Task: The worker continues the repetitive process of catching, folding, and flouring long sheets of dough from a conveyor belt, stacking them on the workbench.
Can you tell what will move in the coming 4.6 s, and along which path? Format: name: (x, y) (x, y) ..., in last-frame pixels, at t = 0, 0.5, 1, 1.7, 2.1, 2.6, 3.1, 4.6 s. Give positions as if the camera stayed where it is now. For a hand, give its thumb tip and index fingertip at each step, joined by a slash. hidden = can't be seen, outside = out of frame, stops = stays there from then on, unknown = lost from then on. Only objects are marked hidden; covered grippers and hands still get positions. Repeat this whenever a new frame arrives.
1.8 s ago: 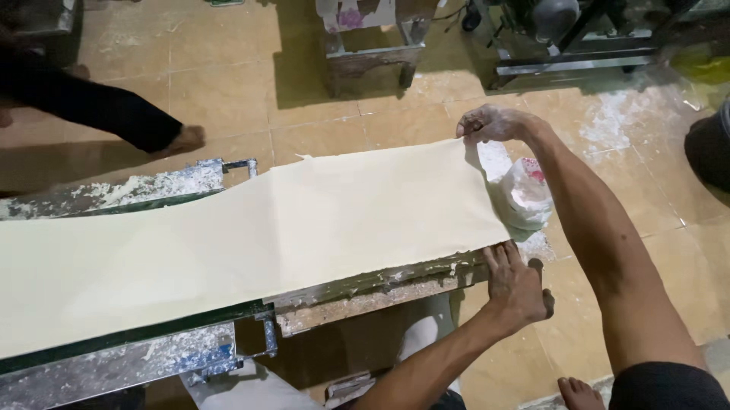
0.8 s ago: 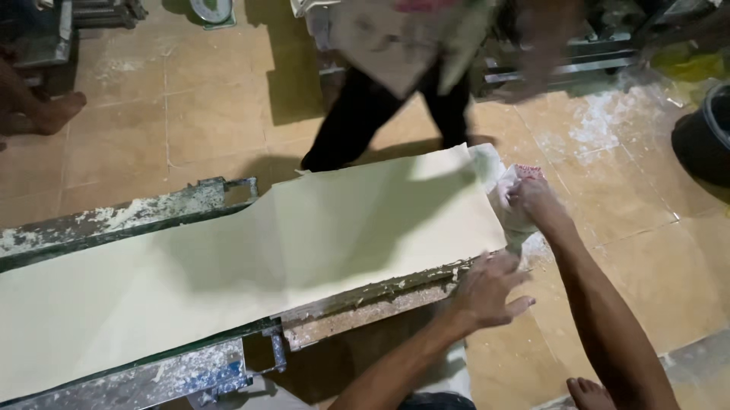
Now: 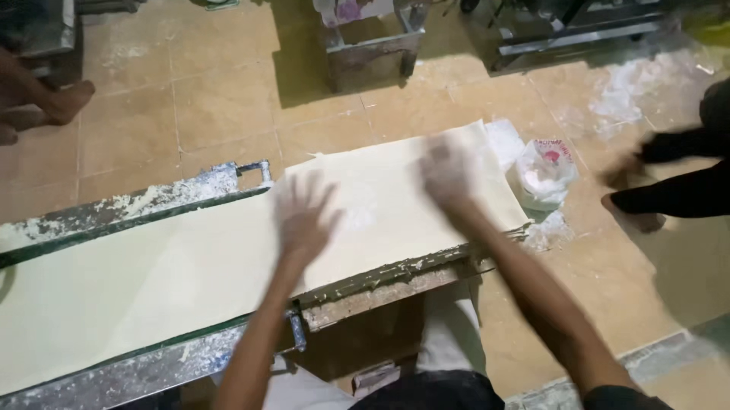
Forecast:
long pale dough sheet: (279, 239) (285, 241) (273, 251) (279, 249) (252, 250) (272, 254) (276, 249) (271, 236)
left hand: (344, 207)/(335, 183) (378, 242)/(358, 208) (339, 165)/(320, 165) (359, 298)/(342, 246) (325, 311)/(293, 262) (103, 346)/(72, 392) (87, 364)/(93, 367) (511, 250)/(518, 244)
right hand: (405, 174)/(413, 151) (429, 193)/(441, 160) (428, 143)/(442, 142) (409, 212)/(427, 181) (378, 200)/(398, 171) (67, 273)/(69, 251) (94, 269)/(95, 258) (440, 128)/(433, 119)

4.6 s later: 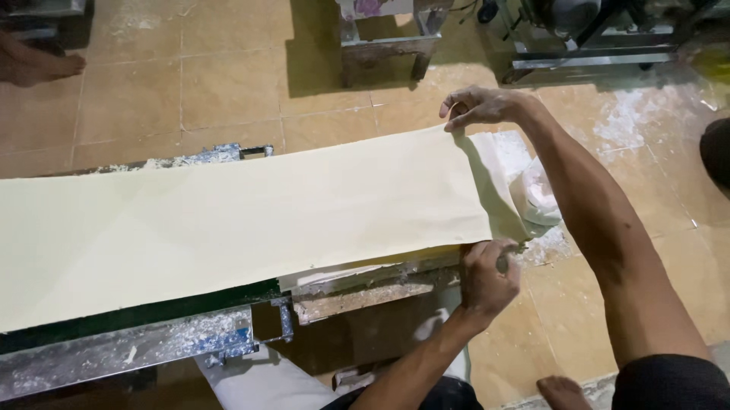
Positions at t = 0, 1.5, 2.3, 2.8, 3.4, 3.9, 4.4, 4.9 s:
long pale dough sheet: (268, 219) (301, 214) (281, 228) (269, 224) (273, 232) (265, 234) (258, 230) (218, 242)
left hand: (508, 256)/(516, 251) (430, 233)/(415, 206) (389, 218)/(380, 181) (346, 220)/(341, 189) (348, 245)/(334, 212) (335, 213)/(326, 187) (338, 249)/(339, 211) (228, 303)/(219, 295)
right hand: (450, 128)/(444, 118) (450, 197)/(460, 161) (401, 204)/(403, 187) (432, 185)/(445, 162) (354, 238)/(359, 207) (346, 207)/(346, 179) (385, 198)/(388, 167) (202, 240)/(204, 204)

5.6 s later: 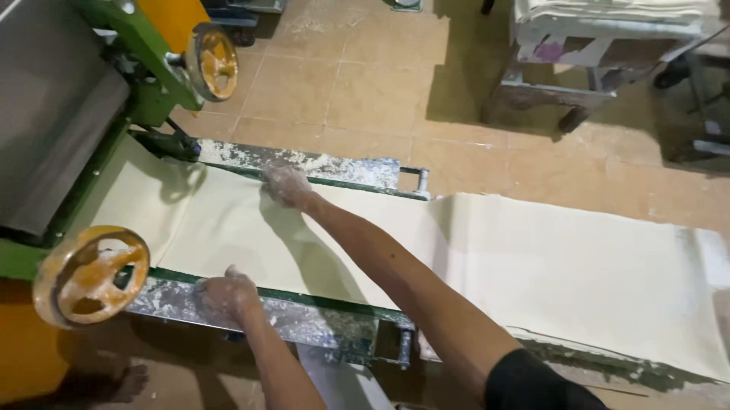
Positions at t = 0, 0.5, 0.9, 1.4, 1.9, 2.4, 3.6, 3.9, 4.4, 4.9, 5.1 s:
long pale dough sheet: (376, 248) (365, 251) (369, 234) (402, 227) (403, 233) (392, 238) (397, 241) (398, 246) (412, 250) stops
left hand: (234, 281)/(219, 294) (225, 267)/(213, 278) (371, 240)/(392, 246) outside outside/(717, 371) (690, 401)/(678, 367) outside/(675, 399) outside/(682, 406) (633, 348)/(607, 301) (583, 328)/(566, 285) (585, 338)/(567, 297)
right hand: (264, 183)/(267, 180) (268, 175)/(272, 180) (416, 106)/(404, 92) (658, 177)/(651, 173) (662, 203)/(656, 192) (629, 211)/(626, 205) (634, 222)/(645, 212) (631, 226)/(637, 218) (632, 253)/(632, 234) (639, 258)/(632, 252) (644, 261)/(636, 255)

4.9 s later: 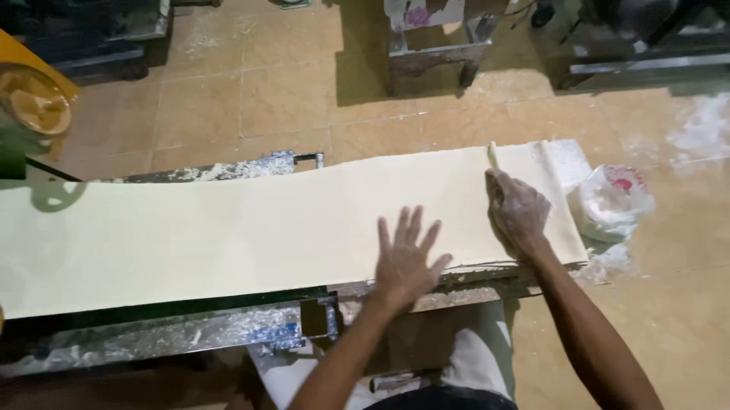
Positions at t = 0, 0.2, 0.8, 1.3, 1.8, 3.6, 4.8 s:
long pale dough sheet: (297, 230) (297, 232) (298, 231) (298, 233) (301, 232) (324, 240) (333, 228)
left hand: (451, 254)/(437, 222) (454, 261)/(441, 232) (452, 276)/(439, 245) (466, 268)/(452, 238) (468, 271)/(454, 239) (504, 279)/(490, 246) (515, 313)/(511, 261)
right hand: (487, 181)/(486, 178) (491, 182)/(488, 180) (492, 176)/(491, 178) (493, 178)/(491, 178) (495, 183)/(490, 177) (512, 196)/(517, 214) (610, 193)/(613, 201)

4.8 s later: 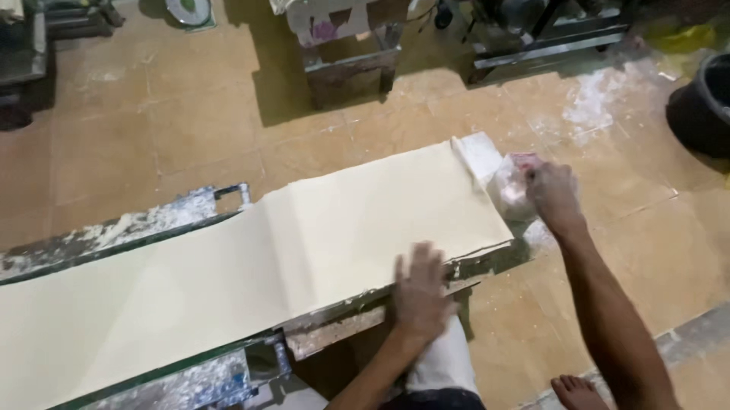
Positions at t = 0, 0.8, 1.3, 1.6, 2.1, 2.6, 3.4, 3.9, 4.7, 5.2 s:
long pale dough sheet: (268, 262) (250, 275) (222, 283) (256, 276) (221, 290) (149, 282) (171, 308) (173, 305) (205, 304) (194, 295)
left hand: (458, 307)/(445, 259) (300, 223)/(278, 212) (205, 329)/(182, 317) (63, 392)/outside (54, 378)/(22, 404) (279, 286)/(264, 264) (270, 287)/(287, 292) (366, 258)/(361, 241) (391, 299)/(403, 312) (459, 257)/(463, 283)
right hand: (521, 178)/(525, 185) (393, 194)/(382, 174) (222, 295)/(208, 259) (42, 319)/(43, 293) (67, 274)/(72, 260) (272, 170)/(258, 162) (278, 204)/(282, 200) (322, 175)/(320, 170) (330, 223)/(342, 215) (390, 166)/(396, 169)

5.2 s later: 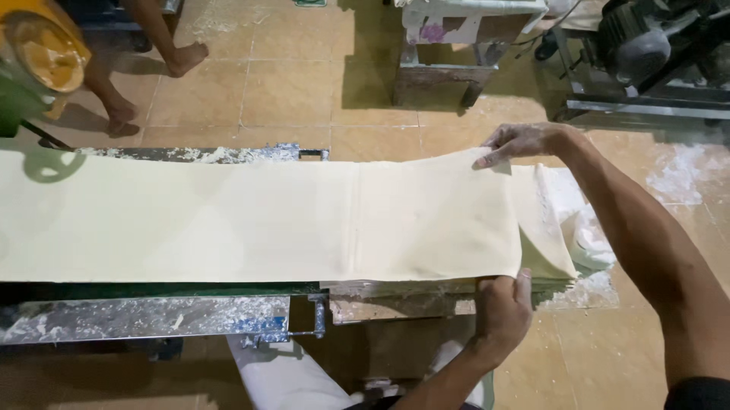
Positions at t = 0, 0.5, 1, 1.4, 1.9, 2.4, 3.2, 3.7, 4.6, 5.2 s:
long pale dough sheet: (285, 222) (320, 220) (341, 222) (341, 218) (333, 224) (324, 226) (310, 232) (310, 232) (316, 239) (296, 235)
left hand: (524, 270)/(519, 296) (586, 311)/(557, 284) (601, 320)/(578, 286) (554, 313)/(547, 291) (477, 283)/(467, 256) (427, 208)/(410, 191) (465, 276)/(457, 239) (331, 282)/(329, 265) (421, 227)/(411, 203) (224, 278)/(200, 266)
right hand: (479, 165)/(481, 171) (516, 172)/(534, 182) (540, 166)/(539, 167) (514, 223)/(520, 198) (583, 234)/(574, 232) (453, 216)/(461, 202) (611, 228)/(610, 229) (450, 231)/(439, 224) (501, 213)/(518, 194) (303, 235)/(311, 206)

